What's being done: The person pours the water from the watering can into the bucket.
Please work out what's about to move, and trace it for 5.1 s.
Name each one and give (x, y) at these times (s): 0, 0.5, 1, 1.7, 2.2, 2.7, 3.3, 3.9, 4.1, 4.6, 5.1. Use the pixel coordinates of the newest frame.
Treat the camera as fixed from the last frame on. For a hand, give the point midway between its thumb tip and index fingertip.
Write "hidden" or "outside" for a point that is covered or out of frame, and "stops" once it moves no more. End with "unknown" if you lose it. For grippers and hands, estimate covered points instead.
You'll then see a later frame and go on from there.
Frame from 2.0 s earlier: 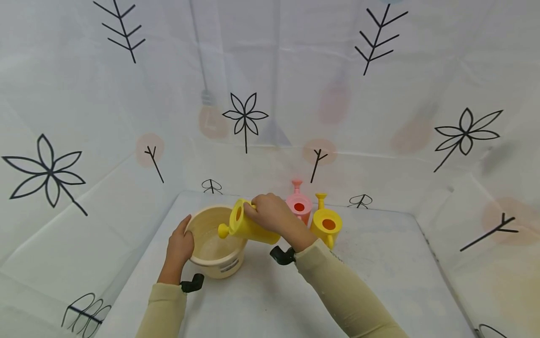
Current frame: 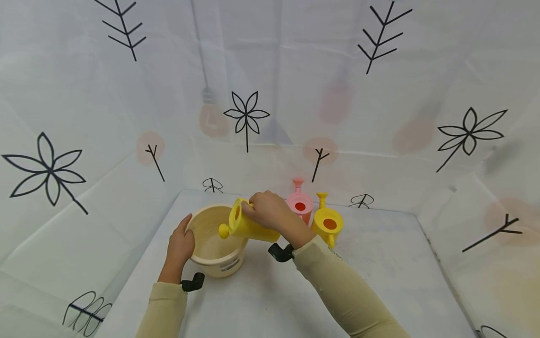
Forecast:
yellow watering can: (251, 223) (251, 223) (252, 224) (258, 225) (261, 226) (267, 228) (271, 230) (274, 233) (273, 235) (272, 236) (267, 238)
right hand: (255, 212) (255, 213) (257, 212) (268, 216) (277, 219) (287, 224) (294, 229) (294, 234) (294, 237) (287, 244) (279, 250)

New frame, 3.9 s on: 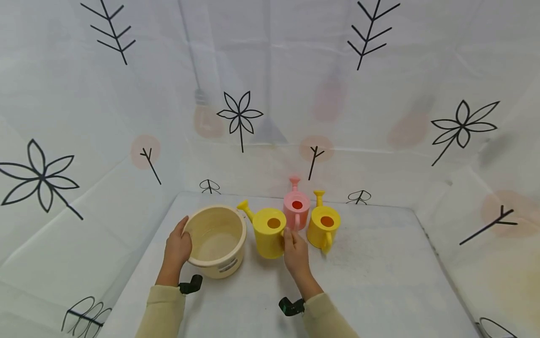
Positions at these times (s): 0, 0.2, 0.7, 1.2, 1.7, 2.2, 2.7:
right hand: (291, 233) (290, 236) (284, 243) (276, 250) stops

